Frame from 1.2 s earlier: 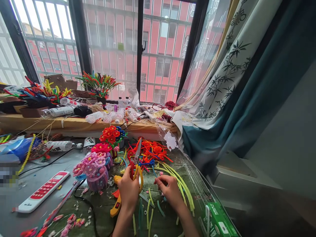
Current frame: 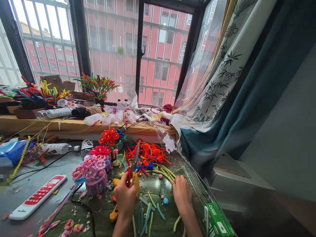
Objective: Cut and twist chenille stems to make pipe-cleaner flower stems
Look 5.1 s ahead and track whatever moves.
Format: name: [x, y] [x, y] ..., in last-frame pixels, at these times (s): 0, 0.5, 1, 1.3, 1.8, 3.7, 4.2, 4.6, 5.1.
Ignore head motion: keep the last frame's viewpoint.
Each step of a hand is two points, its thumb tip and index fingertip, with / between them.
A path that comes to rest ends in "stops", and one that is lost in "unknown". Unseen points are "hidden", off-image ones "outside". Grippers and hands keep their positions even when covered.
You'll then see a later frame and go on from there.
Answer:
red and yellow handled scissors: [133, 170] [134, 173] [133, 172] [135, 176] [105, 187] [87, 186] [97, 182] [112, 201] [112, 177]
long yellow-green chenille stem: [171, 175] [177, 177] [179, 176] [171, 163] [133, 186] [135, 174] [144, 175] [152, 173] [145, 196]
left hand: [136, 178]/[135, 175] [137, 180]/[135, 176] [138, 178]/[136, 175] [145, 179]/[142, 177] [131, 175]/[125, 181] [118, 169]/[112, 177] [121, 171]/[118, 174] [125, 191]/[120, 197] [132, 172]/[125, 177]
right hand: [178, 182]/[175, 183] [180, 179]/[179, 184] [172, 172]/[175, 177] [174, 165]/[169, 169] [149, 188]/[143, 190] [163, 174]/[159, 171] [150, 176]/[149, 175] [153, 175]/[153, 174] [149, 185]/[144, 177]

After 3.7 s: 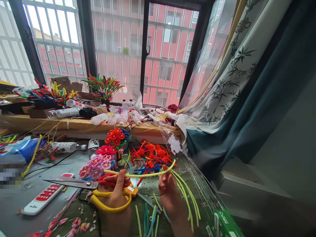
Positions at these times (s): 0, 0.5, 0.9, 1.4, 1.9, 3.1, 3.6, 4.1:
red and yellow handled scissors: [95, 186] [104, 181] [118, 200] [117, 177] [136, 183] [141, 218] stops
long yellow-green chenille stem: [142, 176] [150, 177] [158, 174] [151, 198] [160, 195] [174, 193] [169, 195] [168, 193]
left hand: [125, 170]/[119, 177] [128, 172]/[124, 175] [131, 192]/[126, 197] [138, 173]/[131, 178] [143, 189]/[140, 195] unknown
right hand: [170, 177]/[165, 173] [156, 177]/[155, 177] [159, 176]/[160, 175] [155, 187]/[150, 178] [158, 185]/[158, 191] [172, 174]/[171, 178] [168, 175]/[166, 182] [168, 174]/[166, 182]

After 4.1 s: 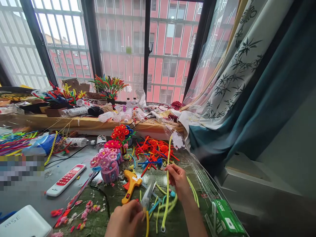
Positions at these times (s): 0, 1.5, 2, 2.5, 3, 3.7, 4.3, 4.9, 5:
long yellow-green chenille stem: [168, 182] [163, 179] [162, 181] [163, 181] [159, 177] stops
clear plastic ruler: [148, 194] [156, 160] [158, 161] stops
left hand: [141, 207]/[142, 214] [157, 155]/[159, 163] [159, 157]/[160, 165] [161, 160]/[163, 166] [159, 159]/[161, 165] [160, 160]/[162, 167] stops
right hand: [167, 166]/[166, 172] [162, 167]/[162, 175] [162, 168]/[163, 176] [161, 169]/[161, 178] [158, 172]/[159, 179] [159, 173]/[160, 180] [160, 172]/[161, 180] stops

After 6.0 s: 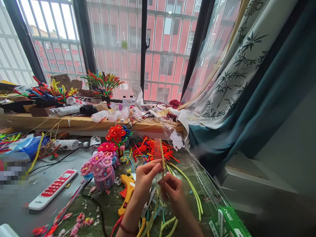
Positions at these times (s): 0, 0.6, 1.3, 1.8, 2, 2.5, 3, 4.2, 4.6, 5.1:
clear plastic ruler: [159, 168] [158, 168] [158, 168] [157, 168] [156, 169] [157, 170] [154, 167] [154, 172] [152, 175] [150, 169]
left hand: [160, 165]/[163, 170] [160, 165]/[162, 169] [160, 165]/[162, 170] [159, 165]/[161, 171] [158, 165]/[160, 171] [158, 166]/[160, 173] [156, 162]/[158, 162] [157, 162]/[157, 171] [157, 162]/[157, 170] [150, 156]/[154, 172]
right hand: [161, 181]/[162, 189] [162, 180]/[159, 188] [161, 180]/[160, 189] [159, 181]/[160, 190] [159, 182]/[163, 192] [158, 184]/[165, 193] [159, 181]/[165, 190] [153, 188]/[160, 193] [149, 195]/[158, 201] [156, 184]/[163, 193]

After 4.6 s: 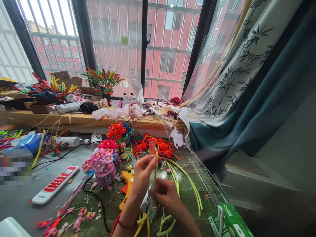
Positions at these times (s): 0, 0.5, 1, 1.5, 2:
left hand: [158, 159]/[158, 167] [150, 153]/[154, 169] [163, 160]/[158, 169] stops
right hand: [149, 191]/[159, 196] [156, 180]/[163, 190] [154, 182]/[165, 192] [155, 182]/[164, 193] [157, 182]/[162, 194]

